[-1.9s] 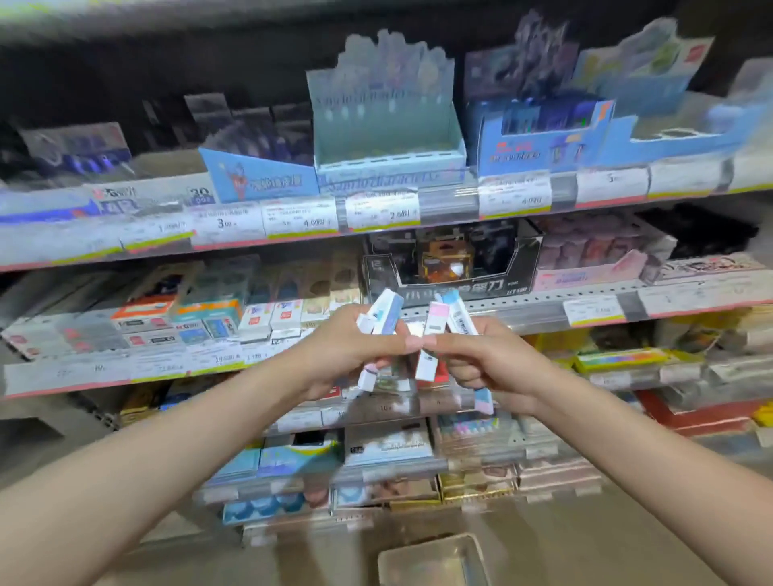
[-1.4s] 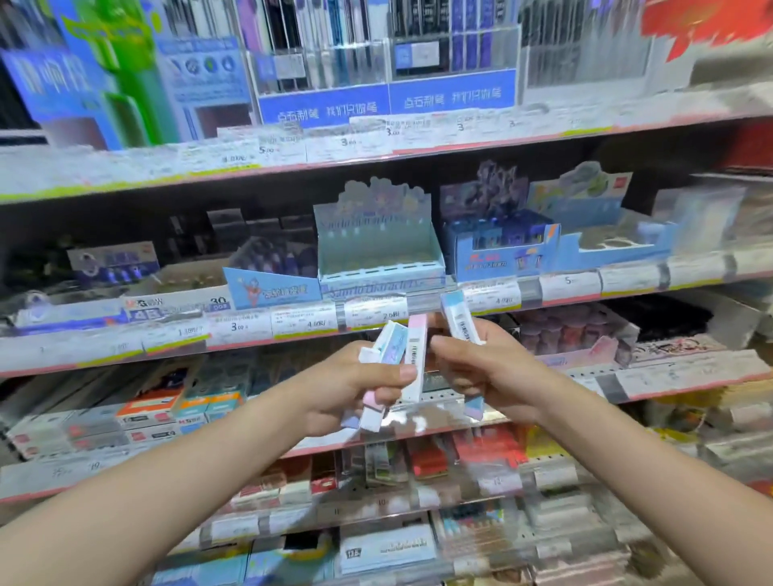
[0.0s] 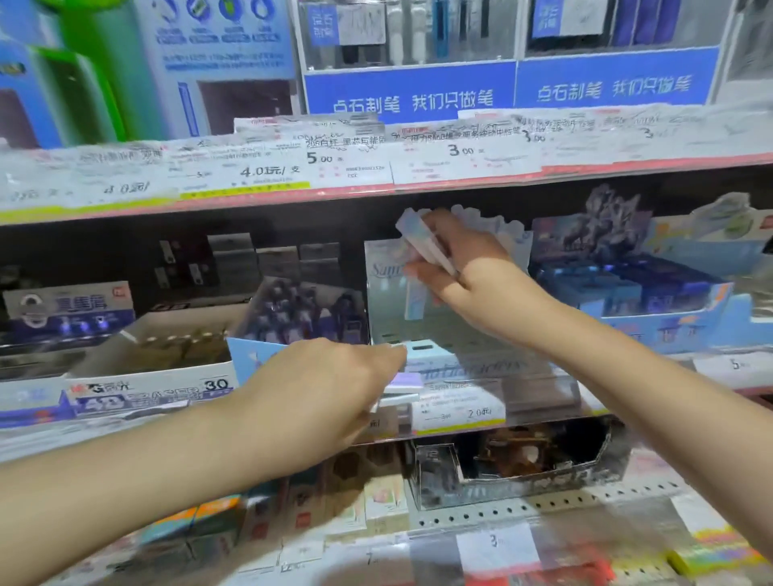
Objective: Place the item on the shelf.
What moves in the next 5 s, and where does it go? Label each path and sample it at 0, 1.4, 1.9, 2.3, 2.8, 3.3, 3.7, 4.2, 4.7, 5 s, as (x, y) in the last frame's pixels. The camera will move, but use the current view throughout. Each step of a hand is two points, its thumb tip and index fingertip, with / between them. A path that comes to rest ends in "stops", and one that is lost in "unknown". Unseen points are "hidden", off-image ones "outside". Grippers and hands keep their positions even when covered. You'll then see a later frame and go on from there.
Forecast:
blue-tipped pink eraser: hidden (389, 288) (396, 303) (404, 321) (421, 357) (410, 387) (410, 319) (385, 292) (387, 298) (389, 299)
teal-tipped purple eraser: (426, 242) hidden (427, 280) (421, 326) (440, 292) (418, 308) (432, 261) (405, 253) (411, 259) (412, 260)
left hand: (366, 392)/(402, 358) (366, 395)/(371, 388) (396, 327)/(370, 343) (400, 307)/(383, 334) (391, 336)/(400, 337) (400, 311)/(384, 335) (370, 299)/(348, 333) (355, 417)/(397, 390) (355, 388)/(415, 355) (360, 384)/(402, 370)
right hand: (407, 261)/(405, 243) (389, 291)/(379, 271) (394, 305)/(416, 329) (387, 351)/(376, 371) (400, 321)/(386, 371) (377, 352)/(387, 367) (386, 287)/(405, 299) (386, 267)/(381, 251) (387, 267)/(379, 247) (387, 270)/(386, 258)

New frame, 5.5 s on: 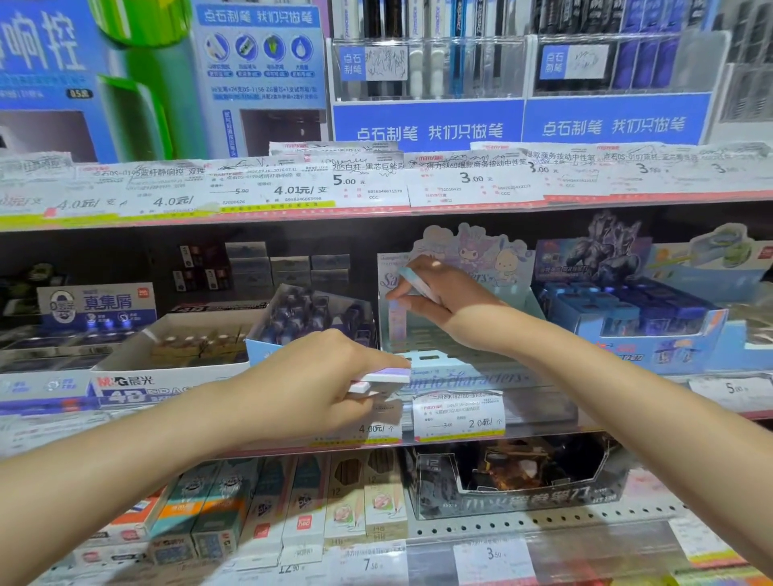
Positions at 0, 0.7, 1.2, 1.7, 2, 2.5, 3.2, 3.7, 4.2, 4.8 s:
teal-tipped purple eraser: (420, 285) (431, 297) (413, 335) (412, 342) (401, 329) (404, 295) (413, 301) (398, 312) stops
pink-tipped blue eraser: hidden hidden (460, 327) (482, 330) (475, 333) (466, 325) hidden hidden hidden hidden
left hand: (375, 387)/(402, 380) (423, 290)/(396, 320) (406, 311)/(375, 334) (411, 317)/(397, 334) (417, 303)/(410, 320) (413, 328)/(403, 326) (394, 399)/(395, 368) (387, 407)/(401, 374) (382, 412)/(411, 355) (389, 398)/(412, 361)
right hand: (394, 295)/(386, 296) (393, 320)/(404, 347) (399, 336)/(387, 342) (407, 315)/(394, 286) (400, 305)/(393, 294) (393, 278)/(397, 258) (414, 272)/(414, 262) (394, 291)/(393, 282) (393, 306)/(388, 300) (403, 275)/(391, 288)

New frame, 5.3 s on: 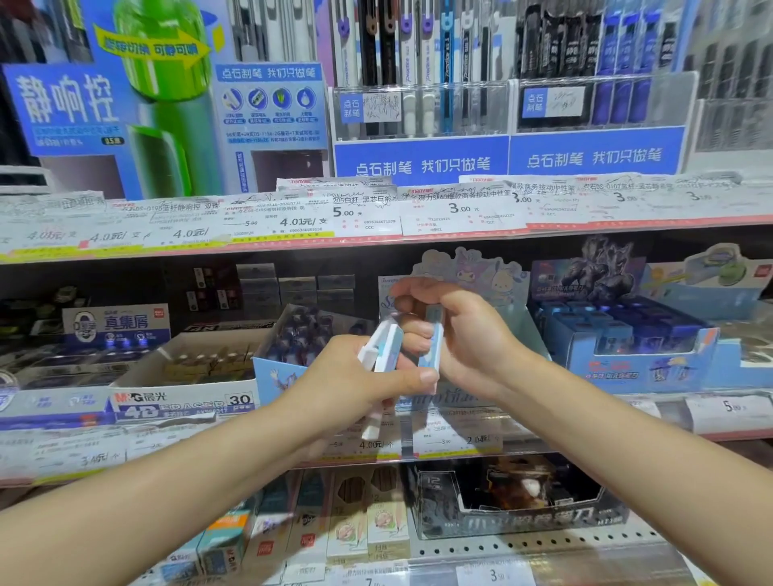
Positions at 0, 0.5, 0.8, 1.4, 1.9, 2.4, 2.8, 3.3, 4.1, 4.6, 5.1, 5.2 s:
pink-tipped blue eraser: (430, 344) (425, 364) (414, 366) (413, 396) (406, 334) (398, 344) (400, 348) hidden hidden hidden hidden hidden
pink-tipped blue eraser: (388, 350) (384, 357) (376, 358) (369, 331) (371, 403) (362, 406) (359, 403) (376, 350) (391, 363) (418, 341) (401, 340) (400, 341)
teal-tipped purple eraser: hidden hidden hidden hidden hidden hidden hidden (345, 412) (336, 377) (347, 389) (348, 408) (348, 407)
teal-tipped purple eraser: hidden hidden hidden hidden hidden hidden hidden (368, 334) (351, 316) (358, 368) (362, 389) (362, 389)
blue-tipped pink eraser: hidden hidden hidden hidden hidden hidden hidden (347, 353) (329, 336) hidden hidden hidden
left hand: (438, 375)/(425, 384) (432, 398)/(424, 387) (408, 405)/(377, 402) (401, 354)/(379, 370) (392, 415)/(417, 383) (383, 425)/(409, 399) (383, 424)/(414, 389) (407, 380)/(403, 389) (388, 364)/(368, 378) (367, 392)/(399, 375) (362, 412)/(407, 371) (363, 413)/(406, 371)
right hand: (408, 293)/(394, 296) (412, 319)/(408, 311) (401, 357)/(387, 336) (407, 392)/(377, 346) (404, 340)/(408, 302) (397, 337)/(395, 327) (414, 317)/(395, 334) (375, 358)/(389, 338) (395, 349)/(383, 331) (411, 323)/(382, 299) (401, 332)/(392, 305) (399, 335)/(390, 311)

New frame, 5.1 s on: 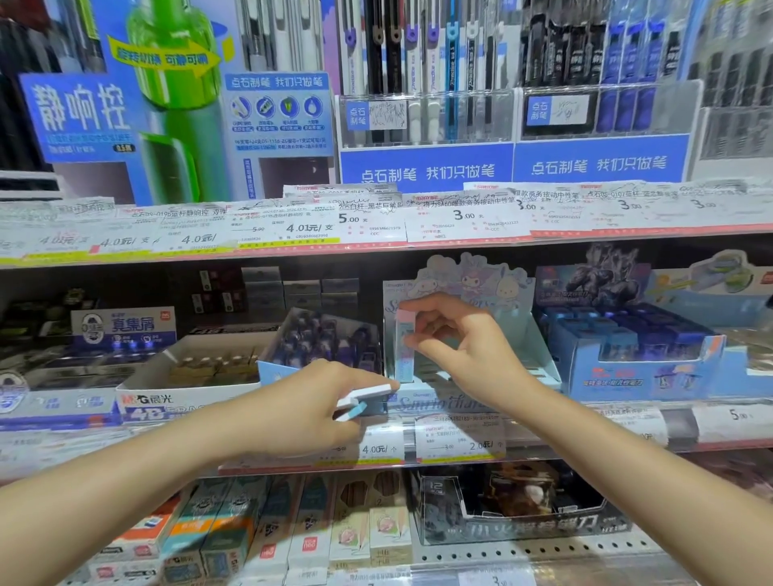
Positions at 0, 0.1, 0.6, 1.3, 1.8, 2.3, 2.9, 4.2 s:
pink-tipped blue eraser: (405, 346) (404, 346) (404, 365) hidden hidden (406, 357) stops
teal-tipped purple eraser: (351, 412) (351, 412) (351, 409) (370, 419) (392, 378) (440, 322) (422, 329) hidden
teal-tipped purple eraser: (366, 394) (366, 393) (366, 390) (390, 339) (362, 329) (376, 341) (392, 340) (457, 340)
blue-tipped pink eraser: hidden hidden hidden (369, 360) (345, 352) (353, 358) (366, 351) (367, 393)
left hand: (366, 417)/(410, 375) (366, 418)/(409, 376) (370, 416)/(408, 387) (417, 393)/(417, 389) (410, 383)/(389, 388) (380, 348)/(389, 363) (375, 352)/(374, 373) (436, 394)/(446, 394)
right hand: (405, 337)/(396, 310) (403, 340)/(394, 316) (416, 348)/(392, 344) (372, 360)/(389, 377) (397, 344)/(384, 343) (439, 310)/(437, 290) (426, 323)/(412, 317) (475, 338)/(471, 334)

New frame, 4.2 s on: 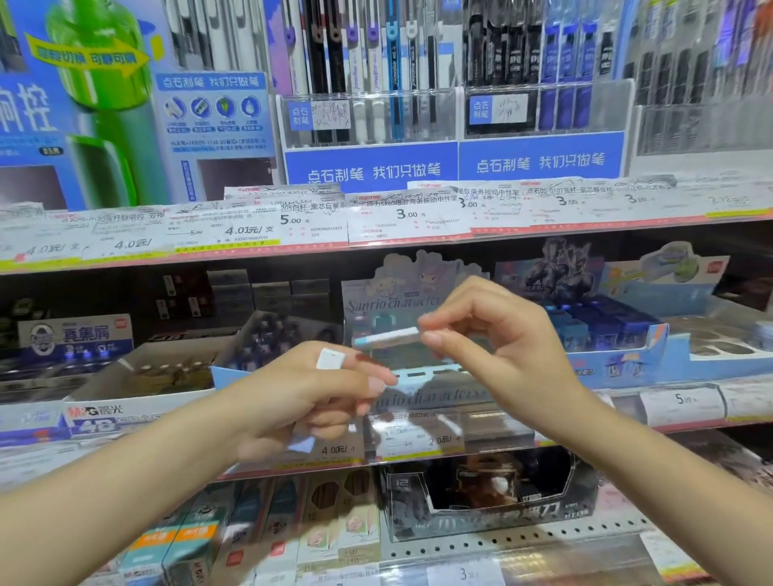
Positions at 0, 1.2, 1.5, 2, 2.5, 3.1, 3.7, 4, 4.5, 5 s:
teal-tipped purple eraser: (389, 338) (411, 329) (394, 326) (382, 340) (382, 340) (382, 340) (382, 340) hidden hidden hidden
blue-tipped pink eraser: (318, 394) (324, 359) (326, 378) (325, 374) (327, 349) (370, 359) (378, 374) (388, 365) (390, 325) (386, 333)
left hand: (385, 393)/(399, 392) (361, 342)/(374, 344) (364, 368)/(371, 385) (363, 366)/(363, 389) (364, 334)/(369, 358) (396, 406)/(423, 346) (362, 362)/(373, 362) (383, 347)/(376, 318) (341, 397)/(376, 337) (336, 401)/(374, 337)
right hand: (419, 335)/(415, 332) (411, 331)/(416, 295) (398, 327)/(403, 301) (401, 327)/(384, 317) (415, 328)/(388, 299) (372, 353)/(369, 341) (419, 386)/(394, 366) (387, 365)/(375, 316) (389, 324)/(388, 295) (399, 327)/(380, 300)

